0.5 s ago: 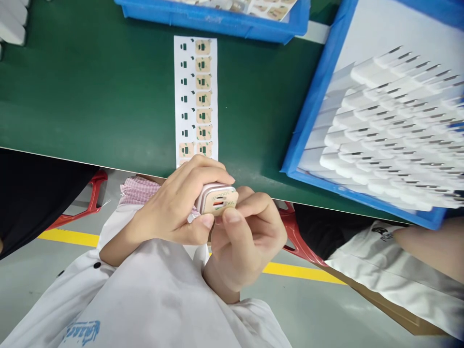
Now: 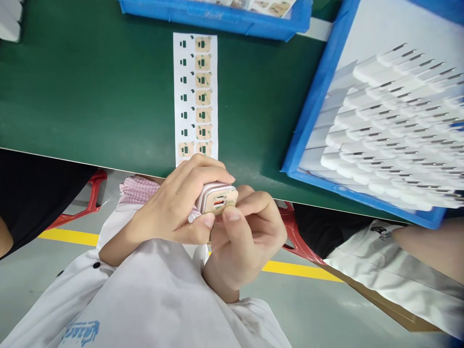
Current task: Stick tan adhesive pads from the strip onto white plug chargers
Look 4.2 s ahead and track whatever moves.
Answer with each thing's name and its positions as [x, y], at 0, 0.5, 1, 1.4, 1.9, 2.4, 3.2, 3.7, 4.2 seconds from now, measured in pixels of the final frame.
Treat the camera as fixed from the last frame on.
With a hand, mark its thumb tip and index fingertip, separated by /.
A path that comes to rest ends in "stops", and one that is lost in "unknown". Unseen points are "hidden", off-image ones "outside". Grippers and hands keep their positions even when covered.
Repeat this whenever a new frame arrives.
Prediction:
white plug charger: [213, 196] [213, 193] [209, 191] [209, 191] [218, 197] [212, 197] [232, 203] outside outside
tan adhesive pad: [220, 199] [220, 196] [216, 194] [211, 193] [213, 195] [214, 198] [231, 208] hidden hidden
left hand: [228, 229]/[234, 186] [229, 224]/[234, 183] [224, 220]/[229, 181] [210, 228]/[224, 188] [225, 247]/[230, 197] [201, 219]/[226, 190] [229, 192]/[266, 195] unknown
right hand: [223, 202]/[230, 223] [223, 197]/[229, 218] [220, 194]/[229, 212] [198, 195]/[224, 194] [209, 182]/[232, 204] [203, 196]/[228, 209] [267, 205]/[221, 184] outside outside

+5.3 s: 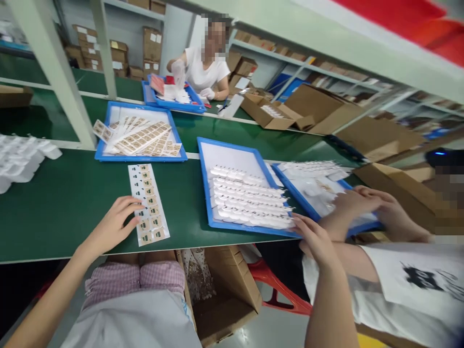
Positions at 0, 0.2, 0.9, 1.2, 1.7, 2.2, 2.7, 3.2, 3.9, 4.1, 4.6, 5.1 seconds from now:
white plug charger: hidden hidden [44, 153] [44, 153] [44, 153] [44, 153] [44, 153] [51, 151] [152, 249] [164, 255] [154, 261] [154, 262]
tan adhesive pad: hidden hidden hidden hidden hidden [144, 224] [160, 222] [166, 213] [170, 244] [189, 234] [160, 266] [158, 265]
left hand: [140, 216]/[145, 211] [147, 211]/[151, 188] [146, 230]/[148, 216] [148, 231]/[149, 217] [147, 234]/[148, 215] [147, 233]/[148, 215] [142, 228]/[144, 205] [88, 149]/[82, 139] [162, 266]/[158, 231] [168, 275]/[165, 243] [157, 285]/[164, 247] [159, 288]/[163, 249]

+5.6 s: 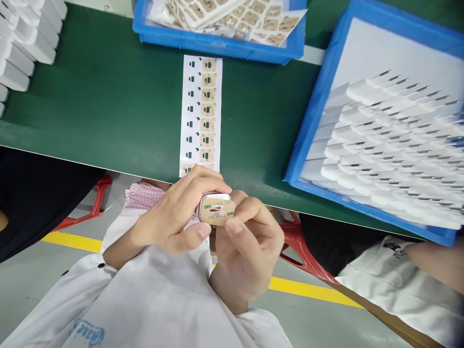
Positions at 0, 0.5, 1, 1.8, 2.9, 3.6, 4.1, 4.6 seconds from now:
white plug charger: [213, 205] [213, 205] [213, 203] [213, 203] [196, 194] [211, 203] stops
tan adhesive pad: [218, 211] [217, 209] [216, 205] [221, 215] [283, 243] [219, 211] [218, 209] [219, 207]
left hand: [221, 239]/[235, 194] [220, 238]/[235, 195] [220, 235]/[233, 194] [225, 240]/[234, 195] [200, 231]/[210, 182] [215, 234]/[229, 196] [214, 233]/[229, 192] [215, 232]/[230, 191]
right hand: [225, 214]/[228, 232] [225, 212]/[229, 231] [224, 208]/[227, 229] [228, 220]/[222, 225] [300, 244]/[284, 262] [228, 211]/[226, 231] [229, 208]/[225, 228] [229, 205]/[227, 227]

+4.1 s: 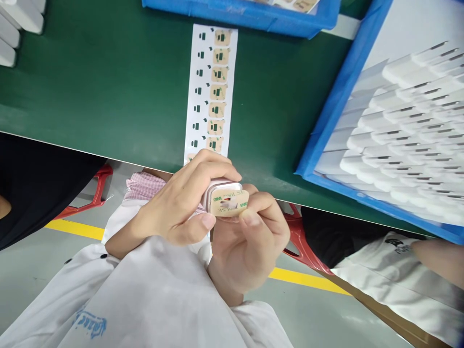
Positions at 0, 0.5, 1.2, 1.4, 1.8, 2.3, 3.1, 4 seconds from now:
white plug charger: [221, 194] [222, 193] [221, 192] [221, 192] [220, 191] [217, 188] [219, 185] [216, 188]
tan adhesive pad: [229, 202] [230, 201] [228, 199] [228, 198] [227, 198] [221, 192] [222, 187] [217, 190]
left hand: [226, 230]/[243, 183] [227, 229]/[245, 183] [231, 230]/[243, 183] [233, 229]/[242, 184] [233, 226]/[241, 185] [229, 207]/[235, 179] [208, 184]/[234, 178] [199, 197]/[223, 176]
right hand: [243, 202]/[237, 224] [243, 199]/[238, 222] [238, 199]/[236, 220] [237, 197]/[238, 222] [235, 199]/[235, 220] [230, 194]/[227, 213] [228, 187]/[235, 204] [246, 176]/[225, 196]

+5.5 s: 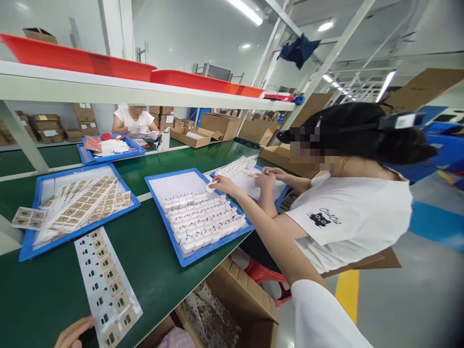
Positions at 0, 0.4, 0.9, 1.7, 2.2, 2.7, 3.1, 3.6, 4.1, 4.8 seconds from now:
tan adhesive pad: hidden hidden hidden hidden hidden [118, 343] [119, 345] outside [130, 323] [131, 319]
right hand: [209, 180]/[211, 180] [203, 191]/[206, 191] unknown

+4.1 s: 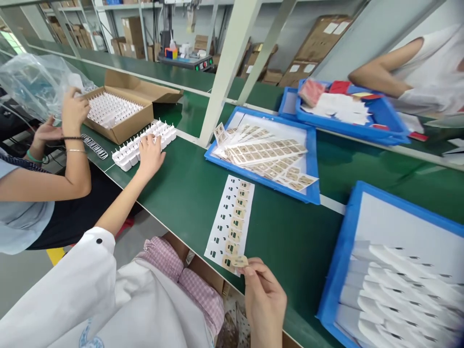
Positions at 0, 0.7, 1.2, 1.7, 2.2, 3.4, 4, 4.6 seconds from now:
white plug charger: [152, 144] [158, 148] [236, 259] [236, 289] [239, 286] [239, 281] [240, 278] [232, 266]
tan adhesive pad: [239, 261] [242, 261] [284, 292] [266, 305] [246, 300] [242, 292] [242, 285] [233, 270]
left hand: [165, 155]/[164, 142] [162, 156]/[164, 148] [236, 284]/[234, 254] [237, 301]/[258, 283] [241, 325]/[260, 290] [246, 319]/[260, 286] [245, 301]/[258, 285] [235, 264]/[246, 269]
right hand: [246, 263]/[244, 273] [250, 263]/[247, 271] [282, 285]/[267, 305] [280, 314]/[270, 333] [258, 307]/[249, 329] [251, 300]/[243, 317] [250, 296]/[243, 311] [236, 275]/[242, 280]

